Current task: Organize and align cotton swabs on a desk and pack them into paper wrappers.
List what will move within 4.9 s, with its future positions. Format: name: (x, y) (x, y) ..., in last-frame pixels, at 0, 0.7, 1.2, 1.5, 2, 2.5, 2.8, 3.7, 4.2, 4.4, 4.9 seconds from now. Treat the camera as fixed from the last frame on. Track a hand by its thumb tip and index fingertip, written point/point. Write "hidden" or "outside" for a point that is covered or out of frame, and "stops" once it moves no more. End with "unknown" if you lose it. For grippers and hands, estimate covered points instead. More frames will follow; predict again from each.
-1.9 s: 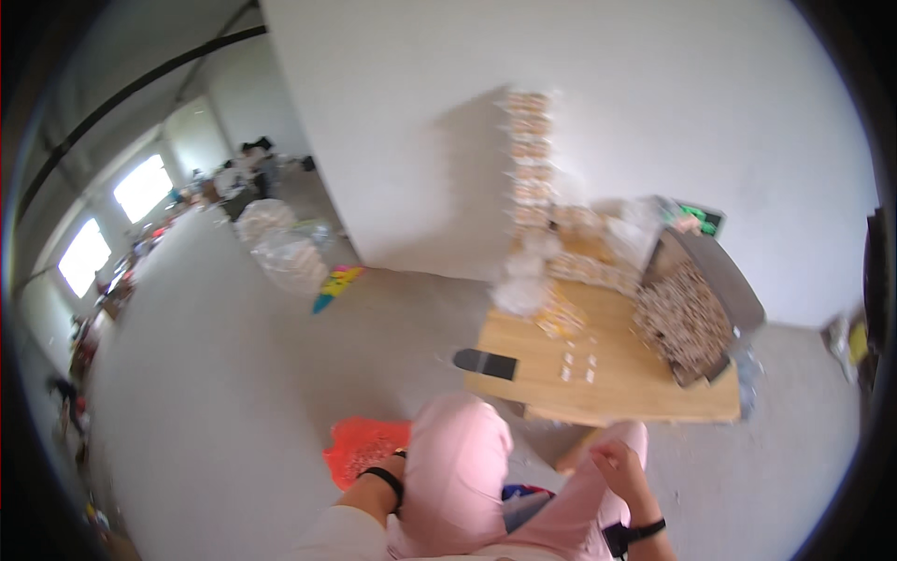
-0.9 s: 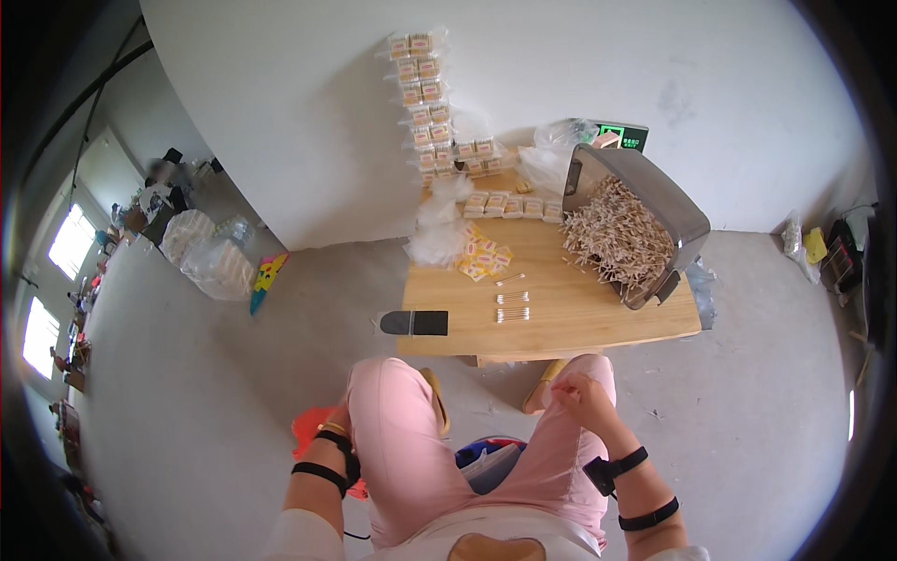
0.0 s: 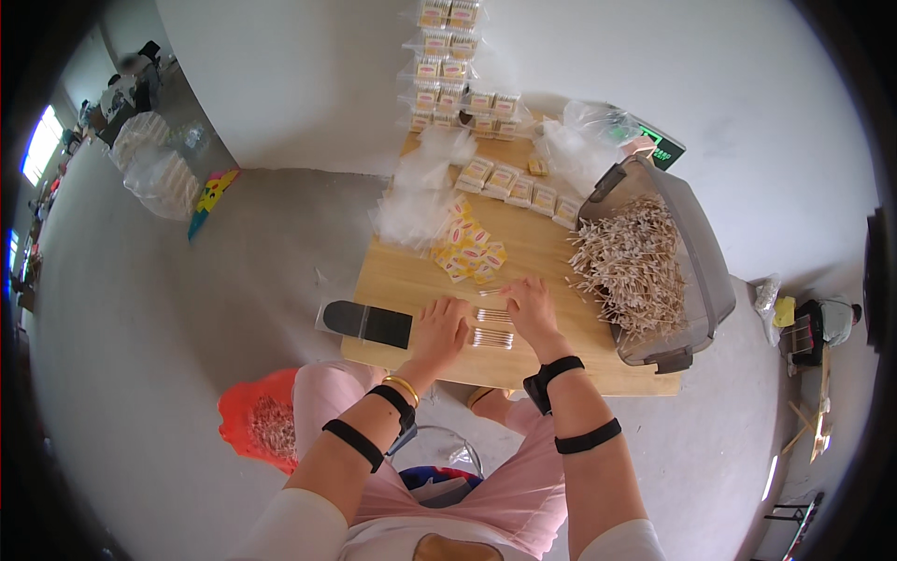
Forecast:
left hand: (463, 321)/(465, 307) (458, 321)/(460, 312) (460, 322)/(461, 311) (458, 321)/(460, 310) (490, 358)/(466, 307) (480, 354)/(458, 309) (467, 372)/(460, 338) (468, 363)/(460, 330) (467, 357)/(457, 325) stops
right hand: (511, 300)/(505, 294) (503, 300)/(503, 295) (508, 321)/(503, 312) (509, 335)/(503, 319) (483, 356)/(507, 314) (469, 357)/(494, 313) unknown

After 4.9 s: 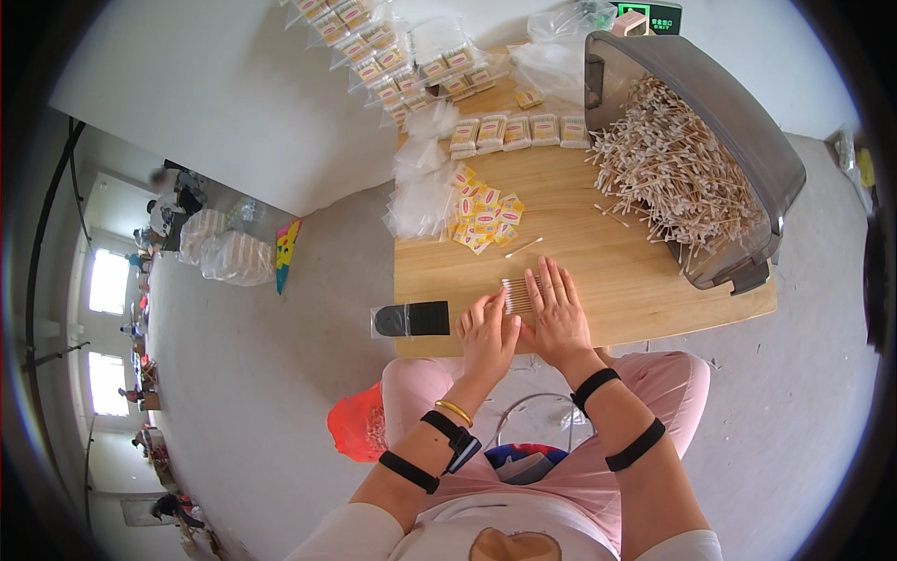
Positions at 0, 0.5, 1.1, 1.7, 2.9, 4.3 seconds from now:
yellow paper label: hidden hidden (473, 239) (486, 226) (508, 287) hidden
left hand: (517, 320)/(502, 289) (516, 309)/(498, 281) (484, 239)/(470, 228) (490, 232)/(477, 226) (502, 286)/(500, 280) (417, 320)/(406, 321)

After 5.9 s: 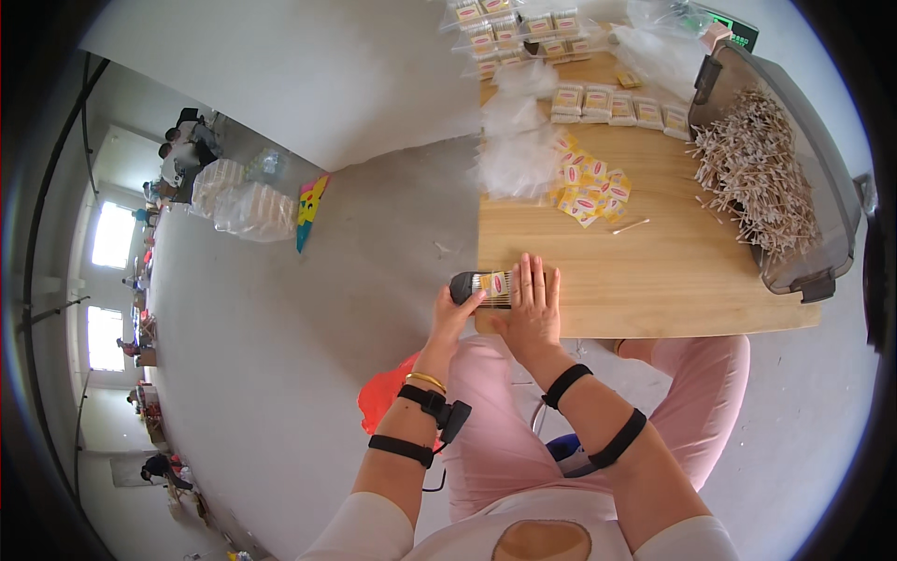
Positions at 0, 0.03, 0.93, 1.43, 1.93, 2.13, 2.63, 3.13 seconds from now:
row of cotton swabs: (495, 289) (493, 289) (487, 286) (475, 289) stops
yellow paper label: (492, 283) (491, 284) (484, 282) (473, 285) stops
bunch of cotton swabs: hidden hidden hidden hidden hidden (694, 175) (641, 224) (646, 244)
single cotton swab: (631, 226) (631, 226) (631, 226) (631, 226) (631, 226) (635, 238) (646, 269) hidden
left hand: (482, 289)/(472, 282) (483, 289)/(472, 282) (481, 281)/(461, 277) (561, 305)/(545, 268) (641, 282)/(638, 234) (636, 271)/(628, 223) (629, 319)/(635, 278) (624, 320)/(626, 276)
right hand: (491, 320)/(518, 266) (489, 320)/(516, 265) (498, 313)/(513, 266) (631, 296)/(634, 275) (672, 205)/(684, 175) (667, 190)/(681, 169) (652, 261)/(651, 241) (660, 276)/(667, 263)

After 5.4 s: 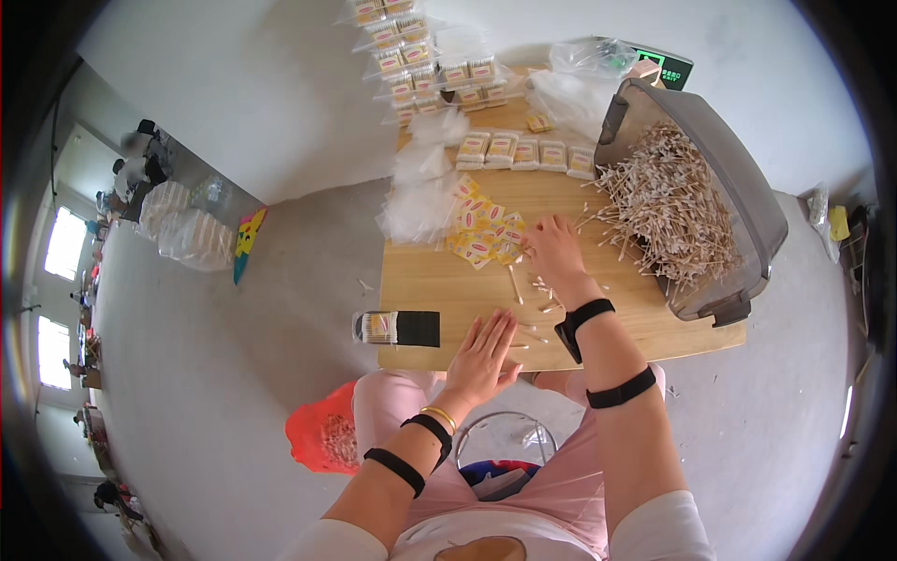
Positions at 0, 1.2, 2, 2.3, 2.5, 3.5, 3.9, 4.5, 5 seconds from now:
bunch of cotton swabs: (530, 306) (525, 326) (525, 325) (528, 328) stops
single cotton swab: hidden hidden hidden hidden hidden (568, 253) (585, 251) (583, 268) (583, 268)
left hand: (517, 365)/(512, 318) (516, 366)/(510, 318) (516, 366)/(512, 319) (525, 361)/(524, 314) (532, 351)/(531, 309) unknown
right hand: (531, 250)/(524, 242) (571, 309)/(570, 300) (542, 316)/(544, 314) (561, 294)/(560, 285) (558, 289)/(558, 283) (567, 260)/(567, 261) (582, 260)/(583, 258) (551, 320)/(553, 315) (564, 309)/(563, 300)

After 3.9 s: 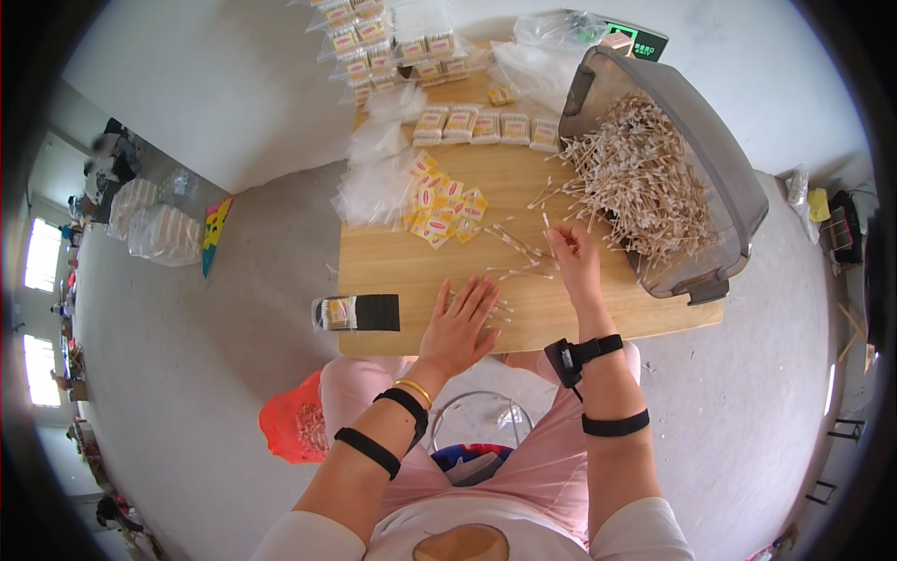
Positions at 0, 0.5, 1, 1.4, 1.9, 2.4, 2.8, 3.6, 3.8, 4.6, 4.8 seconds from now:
bunch of cotton swabs: (495, 311) (495, 307) (497, 306) (496, 303) (492, 309) (472, 307) (478, 304) (483, 302) (484, 307) (485, 300) (485, 300)
left hand: (496, 333)/(493, 288) (493, 335)/(486, 291) (494, 335)/(490, 291) (495, 335)/(487, 285) (494, 335)/(475, 278) (485, 322)/(474, 271) (486, 326)/(474, 282) (487, 332)/(473, 277) (487, 340)/(473, 286) (492, 333)/(476, 276) (491, 336)/(476, 279)
right hand: (546, 236)/(547, 234) (514, 299)/(516, 294) (528, 287)/(526, 278) (509, 282)/(508, 275) (516, 291)/(510, 283) (485, 287)/(479, 269) (517, 287)/(509, 270) stops

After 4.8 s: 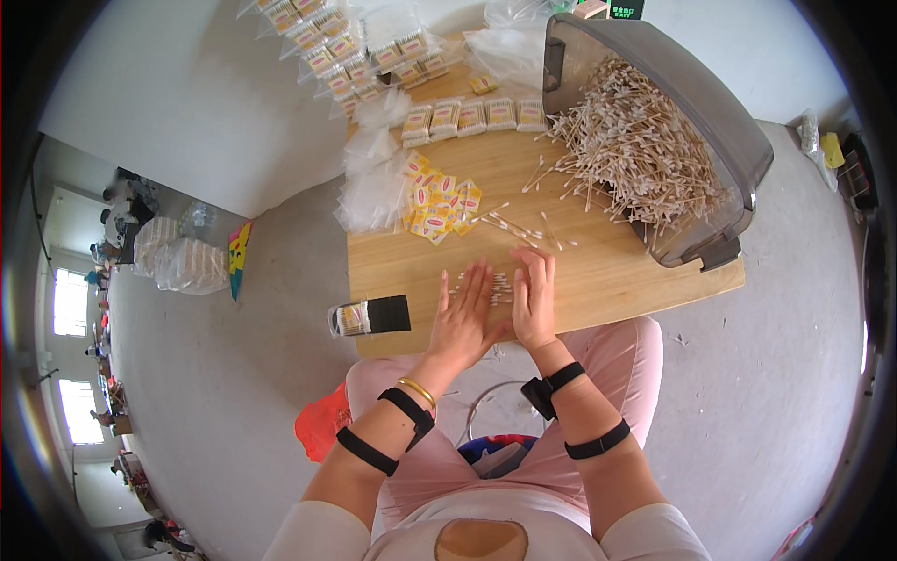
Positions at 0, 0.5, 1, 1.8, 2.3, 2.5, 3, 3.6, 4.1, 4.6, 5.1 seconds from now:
bunch of cotton swabs: (495, 289) (474, 289) (490, 290) (493, 287) (486, 287) stops
left hand: (506, 324)/(485, 269) (472, 285)/(451, 253) (492, 321)/(465, 259) (516, 319)/(492, 266) (486, 308)/(450, 264) (494, 309)/(456, 264) (490, 317)/(455, 274) (484, 330)/(466, 298) (486, 326)/(466, 293) stops
right hand: (519, 273)/(516, 253) (499, 265)/(492, 252) (542, 261)/(531, 250) (535, 267)/(528, 253) (489, 317)/(510, 263) (485, 315)/(501, 262) stops

